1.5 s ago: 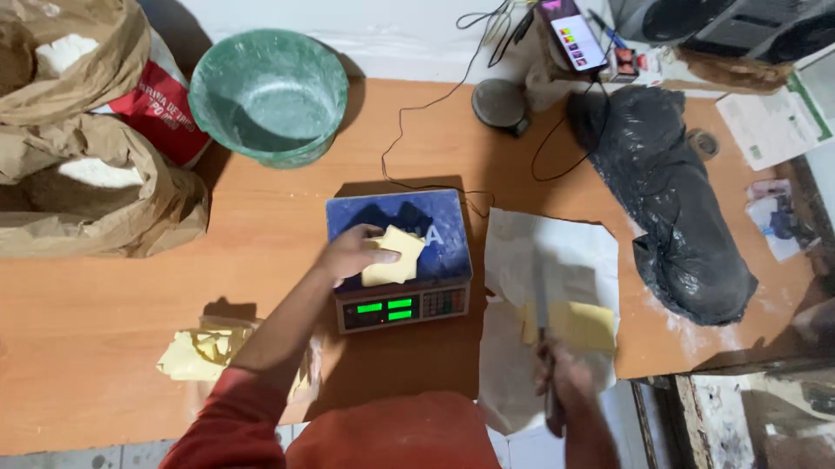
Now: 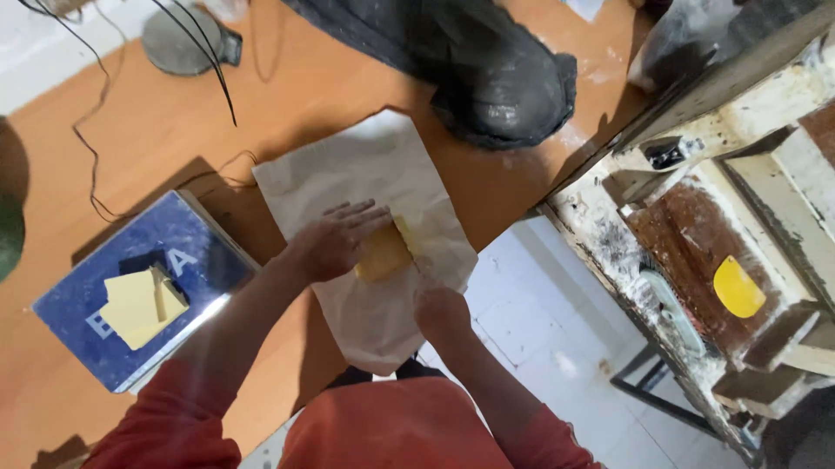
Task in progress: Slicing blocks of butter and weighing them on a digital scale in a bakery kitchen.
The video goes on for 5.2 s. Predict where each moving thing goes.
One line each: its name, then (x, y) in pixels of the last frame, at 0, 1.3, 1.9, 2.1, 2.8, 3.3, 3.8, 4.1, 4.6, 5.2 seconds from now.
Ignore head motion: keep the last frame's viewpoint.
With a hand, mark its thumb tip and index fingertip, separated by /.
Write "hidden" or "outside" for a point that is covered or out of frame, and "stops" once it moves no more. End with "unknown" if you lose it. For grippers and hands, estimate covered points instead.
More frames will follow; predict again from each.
large kitchen knife: (415, 258) (409, 277) (446, 237) (487, 247) (449, 269) (419, 287) (418, 289) (419, 288) (431, 295) (418, 283)
thick butter slice: hidden hidden (455, 201) (444, 212) (388, 266) (387, 264) (382, 270) (355, 254) (364, 242) (377, 224)
left hand: (360, 244)/(388, 216) (405, 278)/(416, 228) (427, 288)/(424, 223) (445, 265)/(483, 234) (378, 310)/(367, 285) (383, 294)/(374, 280) (378, 293)/(367, 277) (342, 266)/(335, 255) (435, 260)/(393, 229) (391, 266)/(358, 233)
right hand: (424, 301)/(426, 306) (408, 289)/(412, 279) (466, 269)/(470, 261) (497, 260)/(497, 246) (597, 272)/(602, 262) (444, 337)/(450, 322) (445, 331)/(445, 303) (448, 328)/(445, 295) (443, 328)/(444, 297) (446, 318)/(448, 306)

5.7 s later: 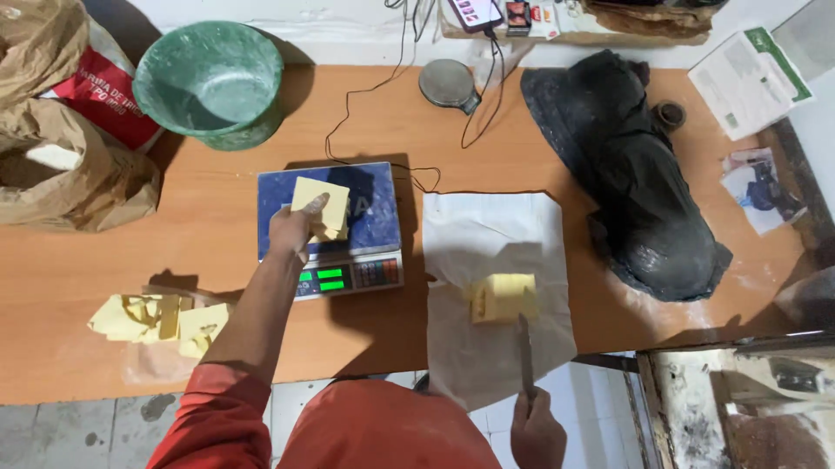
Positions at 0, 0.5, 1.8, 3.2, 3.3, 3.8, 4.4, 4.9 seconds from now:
large kitchen knife: (526, 361) (475, 355) (560, 345) (504, 336) (512, 331) (551, 327) (534, 326) (529, 326)
left hand: (325, 196)/(318, 201) (314, 213)/(289, 187) (492, 339)/(495, 322) (447, 349)/(447, 333) (454, 347)/(455, 329) (501, 332)/(511, 311) (527, 315)/(542, 299) (529, 315)/(543, 299)
right hand: (521, 393)/(530, 391) (467, 388)/(476, 386) (552, 377)/(557, 373) (507, 374)/(513, 374) (511, 372)/(518, 370) (548, 364)/(554, 371) (532, 355)/(535, 352) (528, 353)/(533, 350)

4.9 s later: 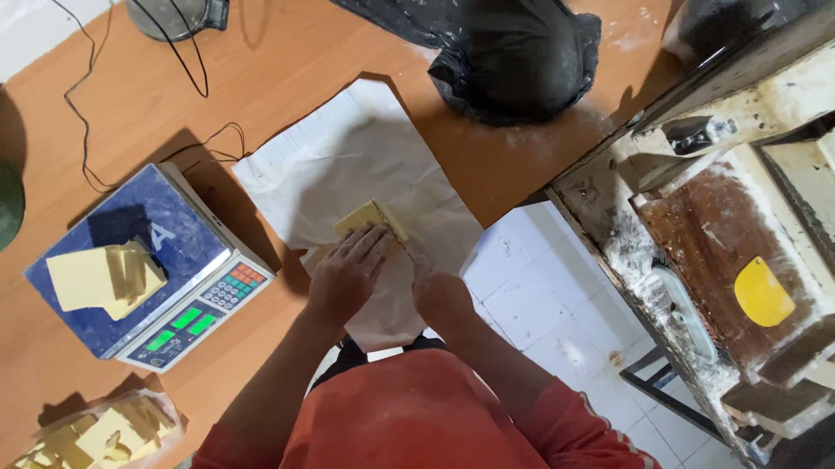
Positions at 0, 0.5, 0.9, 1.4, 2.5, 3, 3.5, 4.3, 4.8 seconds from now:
large kitchen knife: (408, 251) (410, 246) (408, 247) (412, 252) (373, 322) (325, 354) (367, 286) (287, 367) (275, 383)
thin butter slice: hidden (393, 221) (393, 221) (394, 223) (296, 308) (223, 361) (23, 345) (79, 318) (79, 318)
left hand: (381, 261)/(386, 235) (378, 260)/(385, 237) (376, 259)/(385, 237) (376, 263)/(386, 236) (299, 321)/(312, 267) (192, 383)/(200, 350) outside/(12, 347) (215, 412)/(125, 367) (205, 406)/(115, 375)
right hand: (420, 279)/(425, 271) (425, 275)/(425, 256) (422, 276)/(425, 248) (423, 270)/(418, 247) (372, 324)/(397, 351) (320, 350)/(338, 380) (387, 304)/(402, 337) (297, 375)/(304, 403) (280, 388)/(288, 417)

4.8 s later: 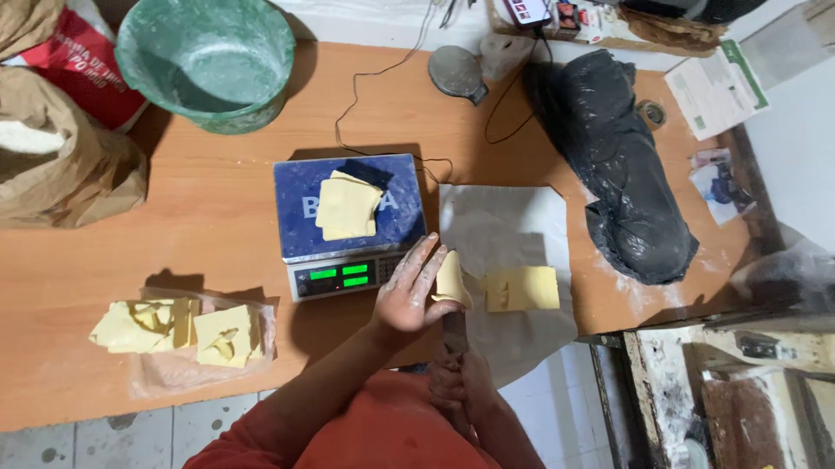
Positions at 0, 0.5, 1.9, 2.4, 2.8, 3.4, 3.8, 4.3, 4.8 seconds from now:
large kitchen knife: (454, 334) (463, 334) (491, 325) (590, 361) (706, 350) (731, 352) (687, 352) (588, 335) (507, 327)
curled butter shaving: (451, 279) (456, 275) (361, 195) (361, 195) (361, 195) (361, 195) (361, 195) hidden hidden
small butter scrap: hidden hidden hidden (498, 288) (491, 283) (501, 273) (469, 263) hidden hidden
left hand: (461, 309)/(442, 250) (459, 296)/(443, 242) (435, 326)/(436, 292) (482, 334)/(476, 312) (494, 292)/(491, 273) (498, 271)/(495, 259) (453, 256)/(459, 249) (374, 212)/(371, 187) (411, 327)/(414, 306)
right hand: (450, 341)/(456, 364) (450, 348)/(458, 371) (501, 343)/(485, 358) (550, 354)/(530, 369) (591, 368)/(568, 380) (602, 381)/(581, 393) (578, 374)/(559, 388) (527, 354)/(512, 369) (495, 341)/(481, 356)

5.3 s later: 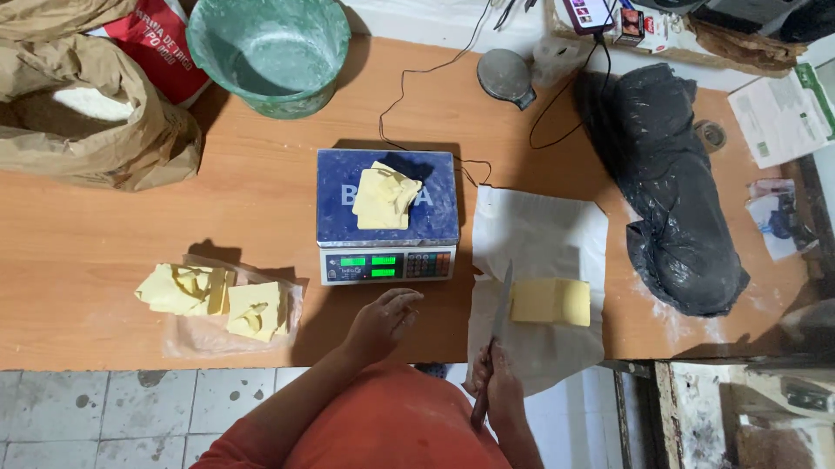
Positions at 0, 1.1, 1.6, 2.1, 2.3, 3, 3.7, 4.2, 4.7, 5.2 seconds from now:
large kitchen knife: (497, 332) (565, 322) (707, 413) (713, 396) stops
large butter block: (553, 302) (553, 302) (553, 302) (553, 302) (553, 302) (549, 293) (590, 287) (636, 284) (579, 272) (640, 272)
white and green butter wrapper: (538, 287) (538, 287) (538, 287) (546, 282) (548, 288) (550, 295) (562, 284) (570, 277) (575, 272) (602, 250)
left hand: (414, 314)/(418, 298) (534, 323)/(543, 311) (507, 340)/(504, 323) (457, 362)/(448, 362) (462, 367)/(452, 365) (490, 338)/(494, 305) (485, 343)/(483, 295) (495, 331)/(487, 287) (492, 333)/(493, 290) (500, 339)/(487, 304)
right hand: (498, 346)/(483, 358) (582, 363)/(581, 352) (700, 423)/(706, 425) (572, 363)/(575, 350) (582, 370)/(575, 365) (567, 323)/(547, 284) (617, 296)/(609, 270) (653, 301)/(651, 283) (579, 294)/(581, 269) (620, 316)/(631, 286)

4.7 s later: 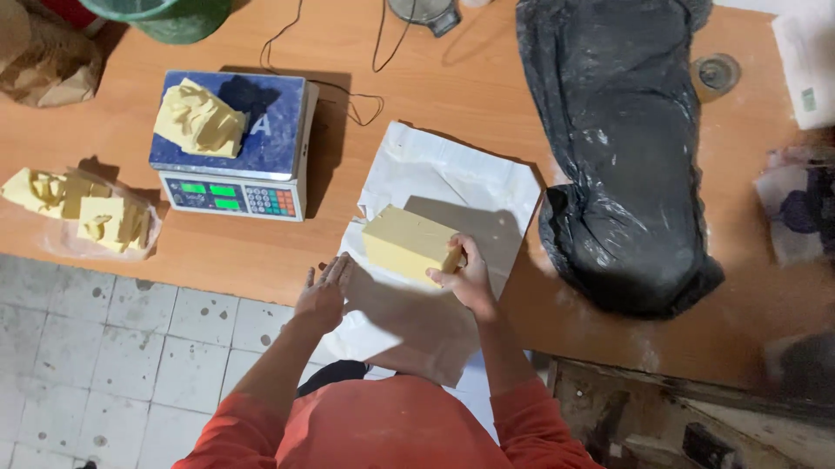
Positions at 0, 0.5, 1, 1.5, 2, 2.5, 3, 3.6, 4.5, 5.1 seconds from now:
large butter block: (411, 248) (432, 253) (432, 253) hidden hidden hidden hidden hidden hidden hidden
white and green butter wrapper: (431, 248) (437, 224) (454, 225) (436, 239) (441, 223) (441, 234) (440, 222) (440, 224) (397, 280) (395, 301)
left hand: (343, 306)/(348, 260) (347, 313)/(336, 274) (360, 329)/(366, 321) (341, 241)/(366, 242) (397, 275)/(414, 228) (399, 277)/(416, 235) (401, 260)/(435, 212) (418, 249)/(446, 205) (379, 305)/(362, 252) (357, 286)/(365, 265)
right hand: (432, 274)/(449, 245) (473, 307)/(499, 272) (486, 354)/(495, 338) (521, 291)/(504, 285) (425, 286)/(450, 240) (444, 293)/(456, 246) (463, 282)/(472, 227) (457, 265)/(458, 209) (413, 309)/(459, 255) (442, 301)/(454, 271)

